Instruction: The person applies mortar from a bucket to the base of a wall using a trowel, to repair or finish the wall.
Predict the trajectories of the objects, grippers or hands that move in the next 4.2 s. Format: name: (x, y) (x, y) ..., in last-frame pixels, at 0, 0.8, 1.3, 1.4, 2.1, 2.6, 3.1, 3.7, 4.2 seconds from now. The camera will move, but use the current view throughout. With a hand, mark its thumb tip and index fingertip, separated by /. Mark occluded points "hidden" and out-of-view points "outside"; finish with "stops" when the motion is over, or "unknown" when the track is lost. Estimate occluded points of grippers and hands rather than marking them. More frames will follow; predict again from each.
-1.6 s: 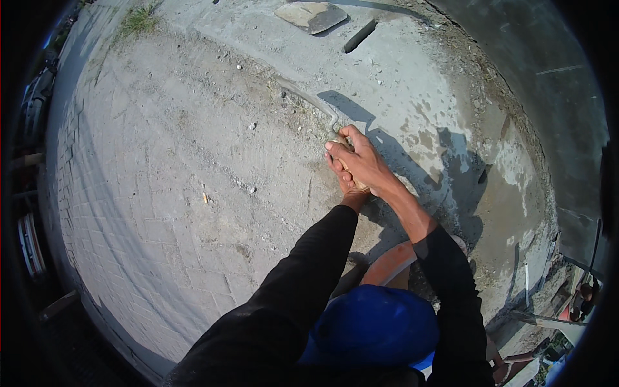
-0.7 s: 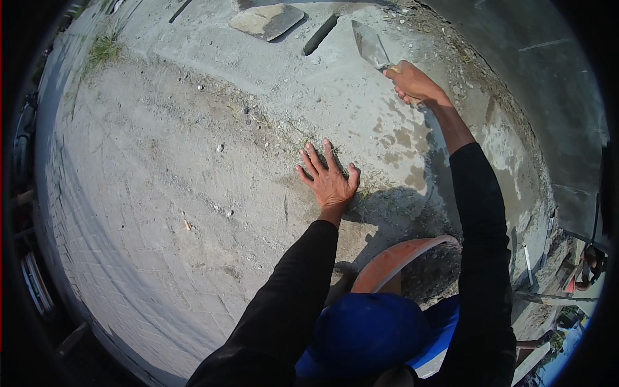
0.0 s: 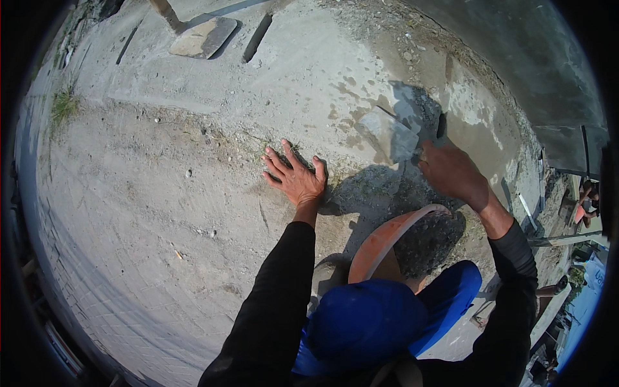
metal trowel with wooden handle: (395, 136) (446, 159) (419, 73) (468, 109) (482, 277) (472, 284) (449, 276) (482, 277) (493, 260)
left hand: (314, 159)/(283, 142) (316, 156)/(285, 139) (299, 159)/(267, 146) (307, 153)/(274, 140) (353, 150)/(351, 127) (487, 234)/(496, 223) (463, 205)/(470, 193) (456, 189)/(463, 179) (466, 197)/(472, 185)
right hand: (420, 157)/(427, 151) (465, 182)/(470, 182) (444, 99)/(447, 97) (492, 145)/(495, 134) (470, 287)/(470, 289) (453, 302)/(455, 301) (438, 299)/(441, 297) (469, 290)/(472, 289) (481, 274)/(481, 273)

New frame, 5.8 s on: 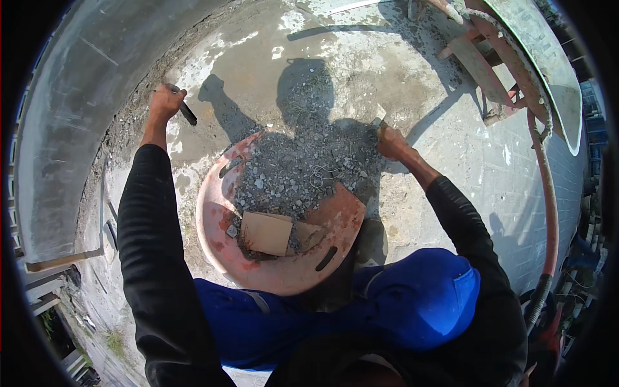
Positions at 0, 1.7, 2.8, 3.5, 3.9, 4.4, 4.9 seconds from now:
metal trowel with wooden handle: (379, 118) (360, 84) (384, 73) (350, 105) (384, 123) (372, 80) (317, 58)
left hand: (186, 92)/(178, 93) (178, 121)/(169, 122) (189, 96)/(182, 92) (209, 96)/(203, 91) (339, 84)/(342, 69) (311, 143)/(313, 133) (248, 140)/(249, 125)
right hand: (380, 138)/(383, 135) (359, 110)/(366, 113) (383, 109)/(387, 112) (357, 135)/(364, 133) (377, 153)/(380, 158) (399, 113)/(399, 97) (339, 54)/(343, 53)

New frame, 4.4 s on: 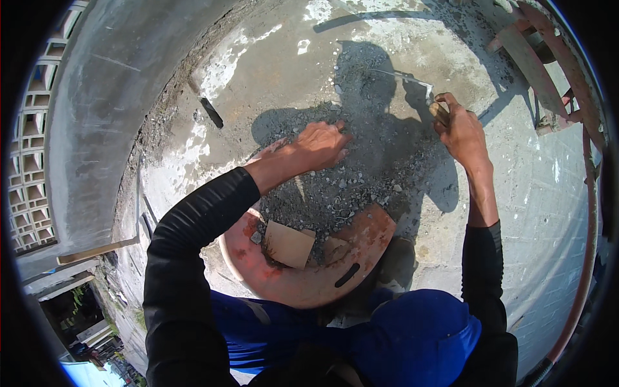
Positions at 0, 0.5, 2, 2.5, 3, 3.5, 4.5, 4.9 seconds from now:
metal trowel with wooden handle: (410, 80) (342, 55) (306, 26) (340, 67) (318, 72) (324, 21) (303, 86) (313, 79)
left hand: (340, 151)/(342, 139) (273, 145)/(274, 128) (236, 151)/(234, 137) (227, 151)/(224, 133) (229, 153)/(225, 137) (224, 158)/(222, 141) (224, 158)/(221, 141) (222, 169)/(220, 154)
right hand: (440, 122)/(442, 104) (367, 49)/(373, 48) outside (361, 43)/(368, 62) (293, 30)/(303, 39) outside/(351, 7) (280, 42)/(287, 47) (282, 51)/(294, 56)

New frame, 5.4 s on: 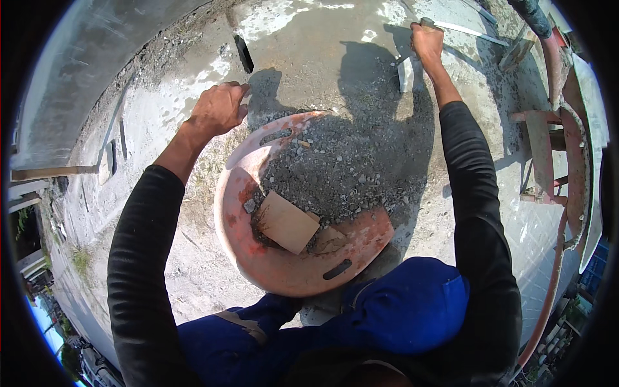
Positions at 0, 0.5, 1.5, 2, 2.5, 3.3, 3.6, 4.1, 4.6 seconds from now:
metal trowel with wooden handle: (407, 70) (398, 44) (462, 147) (453, 123) (370, 155) (385, 155) (448, 202) (408, 187) (466, 172)
left hand: (239, 109)/(240, 92) (244, 110)/(246, 95) (228, 195)/(220, 172) (228, 220)/(224, 196) (227, 215)/(225, 196) (224, 214)/(221, 193) (218, 218)/(216, 196) (218, 217)/(215, 198) (221, 215)/(216, 190)
right hand: (410, 19)/(413, 30) (416, 20)/(417, 29) (476, 191)/(478, 186) (458, 146)/(456, 153) (370, 193)/(380, 190) (388, 197)/(394, 200) (431, 242)/(427, 247) (410, 225)/(406, 234) (459, 204)/(455, 214)

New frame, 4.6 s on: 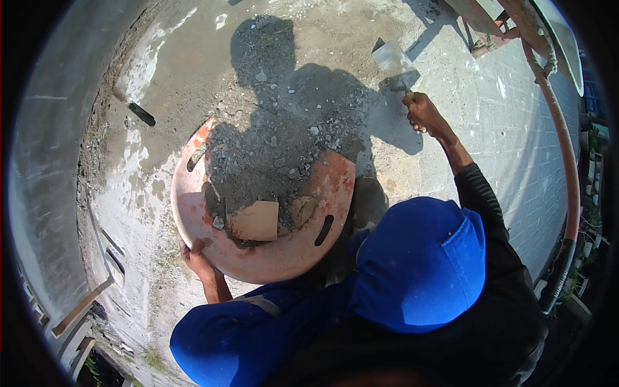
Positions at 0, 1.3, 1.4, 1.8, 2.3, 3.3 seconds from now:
metal trowel with wooden handle: (397, 68) (324, 116) (299, 125) (423, 22) (317, 38) (354, 66)
left hand: (201, 244)/(188, 227) (200, 246)/(191, 232) (201, 246)/(192, 231) (204, 242)/(194, 228) (204, 242)/(195, 228) (202, 162)/(194, 163)
right hand: (403, 101)/(408, 113) (345, 133)/(357, 144) (333, 145)/(345, 152) (421, 25)/(426, 38) (323, 60)/(334, 74) (340, 219)/(352, 224)

